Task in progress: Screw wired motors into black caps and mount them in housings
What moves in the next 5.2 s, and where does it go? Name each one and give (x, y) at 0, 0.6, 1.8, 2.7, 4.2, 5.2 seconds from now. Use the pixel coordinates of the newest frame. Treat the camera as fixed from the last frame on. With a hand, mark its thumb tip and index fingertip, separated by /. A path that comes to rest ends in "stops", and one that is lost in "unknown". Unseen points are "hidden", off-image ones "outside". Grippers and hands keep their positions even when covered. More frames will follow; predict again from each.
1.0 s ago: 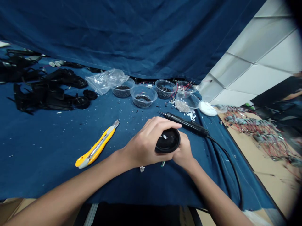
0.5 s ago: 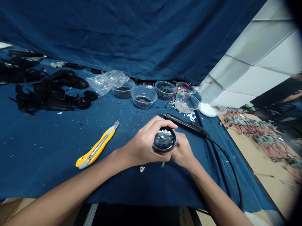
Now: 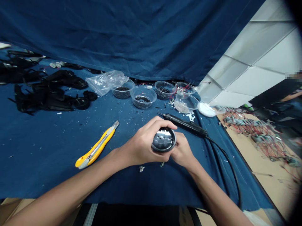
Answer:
black round cap with wired motor: (163, 140) (165, 140) (167, 142) (165, 132) (159, 119) (160, 123)
left hand: (168, 148)/(177, 129) (174, 147)/(177, 128) (171, 147)/(178, 130) (173, 144)/(172, 117) (166, 127)/(163, 117) (166, 139)/(168, 115)
right hand: (159, 142)/(164, 147) (162, 139)/(162, 145) (164, 140)/(167, 150) (162, 135)/(159, 130) (166, 127)/(166, 116) (163, 133)/(161, 122)

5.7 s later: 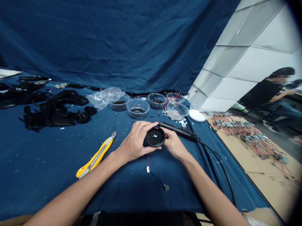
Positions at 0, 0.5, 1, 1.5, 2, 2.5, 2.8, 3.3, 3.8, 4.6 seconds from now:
black round cap with wired motor: (155, 137) (151, 134) (149, 142) stops
black corded electric screwdriver: (180, 132) (180, 132) (180, 132) (180, 132) (178, 125) (180, 123) (194, 122) (195, 131) (188, 134) (186, 135)
tiny black screw: hidden hidden hidden hidden hidden hidden (143, 100) (156, 132) (161, 140) (161, 139)
left hand: (160, 148)/(158, 124) (157, 142)/(153, 129) (152, 147)/(150, 132) (144, 116)/(140, 116) (142, 114)/(139, 113) (145, 111)/(141, 111) (142, 104)/(141, 104) (154, 131)/(154, 132) (157, 141)/(158, 142) (157, 141)/(157, 142)
right hand: (153, 139)/(150, 132) (156, 135)/(157, 131) (160, 131)/(158, 132) (181, 127)/(172, 135) (182, 123)/(174, 130) (191, 122)/(181, 126) (204, 121)/(201, 120) (215, 126)/(204, 125) (208, 127)/(197, 128) (204, 128)/(194, 129)

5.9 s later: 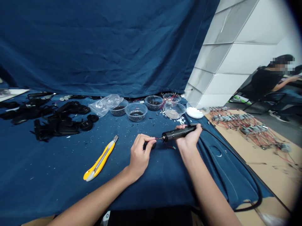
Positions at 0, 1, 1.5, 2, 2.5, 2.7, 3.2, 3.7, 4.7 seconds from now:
black round cap with wired motor: (151, 144) (151, 144) (151, 144) (149, 145) (149, 134) (154, 136) (158, 141) stops
black corded electric screwdriver: (181, 132) (182, 132) (183, 132) (189, 131) (195, 131) (206, 129) (211, 130) (212, 132) (212, 137)
tiny black screw: (156, 139) (157, 138) (157, 138) (162, 136) (163, 137) (161, 138) (161, 138) hidden hidden
left hand: (153, 141)/(154, 142) (153, 142)/(156, 141) (153, 140)/(154, 140) (153, 147)/(155, 143) (147, 132)/(150, 124) (148, 133)/(154, 127) (154, 139)/(157, 131) (153, 140)/(155, 132) (154, 141)/(156, 133)
right hand: (199, 123)/(190, 125) (199, 124)/(190, 126) (198, 122)/(189, 126) (199, 121)/(194, 126) (208, 120)/(201, 124) (226, 119)/(212, 120) (222, 123)/(212, 121) (223, 125)/(212, 122) (222, 133)/(219, 126)

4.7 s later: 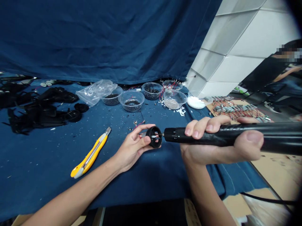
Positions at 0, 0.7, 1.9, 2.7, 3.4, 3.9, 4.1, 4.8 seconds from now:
black corded electric screwdriver: (231, 136) (243, 108) (217, 115) (205, 118) (198, 118) (194, 119) stops
tiny black screw: hidden hidden (140, 91) (149, 115) (160, 122) (164, 125) stops
left hand: (151, 137)/(153, 127) (151, 147)/(158, 136) (140, 93)/(139, 94) (148, 115)/(149, 115) (156, 122)/(156, 119) (162, 126)/(159, 125) stops
right hand: (251, 132)/(242, 121) (271, 98)/(251, 101) (234, 104)/(224, 109) (222, 106)/(212, 111) (214, 106)/(206, 112) (209, 107)/(201, 113) (208, 107)/(201, 113) (204, 108)/(197, 114)

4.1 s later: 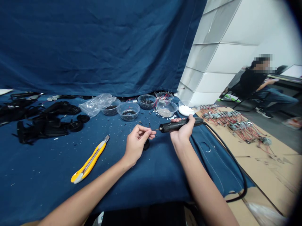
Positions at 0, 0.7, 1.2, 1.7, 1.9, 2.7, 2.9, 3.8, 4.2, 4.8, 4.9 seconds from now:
tiny black screw: (154, 131) (154, 131) (151, 131) (150, 132) (150, 132) (149, 131) (148, 132) (149, 135) stops
left hand: (152, 131)/(149, 131) (151, 130)/(150, 131) (149, 132)/(148, 131) (148, 132)/(148, 133) (148, 132)/(148, 134) (146, 132)/(147, 133) (145, 133)/(147, 134) (147, 135)/(147, 135) (147, 134)/(148, 134) (149, 135)/(149, 135) (149, 136)/(149, 135)
right hand: (190, 114)/(185, 119) (188, 115)/(183, 120) (186, 115)/(182, 121) (186, 115)/(182, 121) (186, 115)/(181, 120) (183, 116)/(179, 121) stops

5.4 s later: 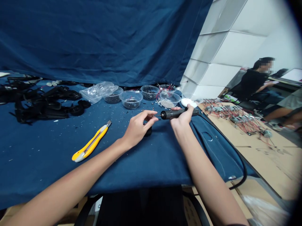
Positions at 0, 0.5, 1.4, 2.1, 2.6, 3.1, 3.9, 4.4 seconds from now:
black round cap with wired motor: (147, 131) (146, 126) (149, 119) (149, 122) (148, 120) (145, 130) (144, 133) (144, 133)
black corded electric screwdriver: (179, 113) (188, 110) (204, 107) (199, 111) (205, 111) (190, 112) (180, 119) (180, 119)
left hand: (156, 118)/(157, 114) (151, 130)/(154, 124) (145, 113)/(148, 110) (146, 115)/(149, 113) (145, 114)/(149, 112) (149, 136)/(152, 127) (68, 107)/(61, 100) unknown
right hand: (188, 104)/(184, 108) (199, 100)/(195, 104) (219, 97)/(209, 95) (214, 100)/(208, 97) (216, 106)/(213, 101) (196, 103)/(193, 107) (148, 126)/(142, 112) (147, 130)/(147, 128)

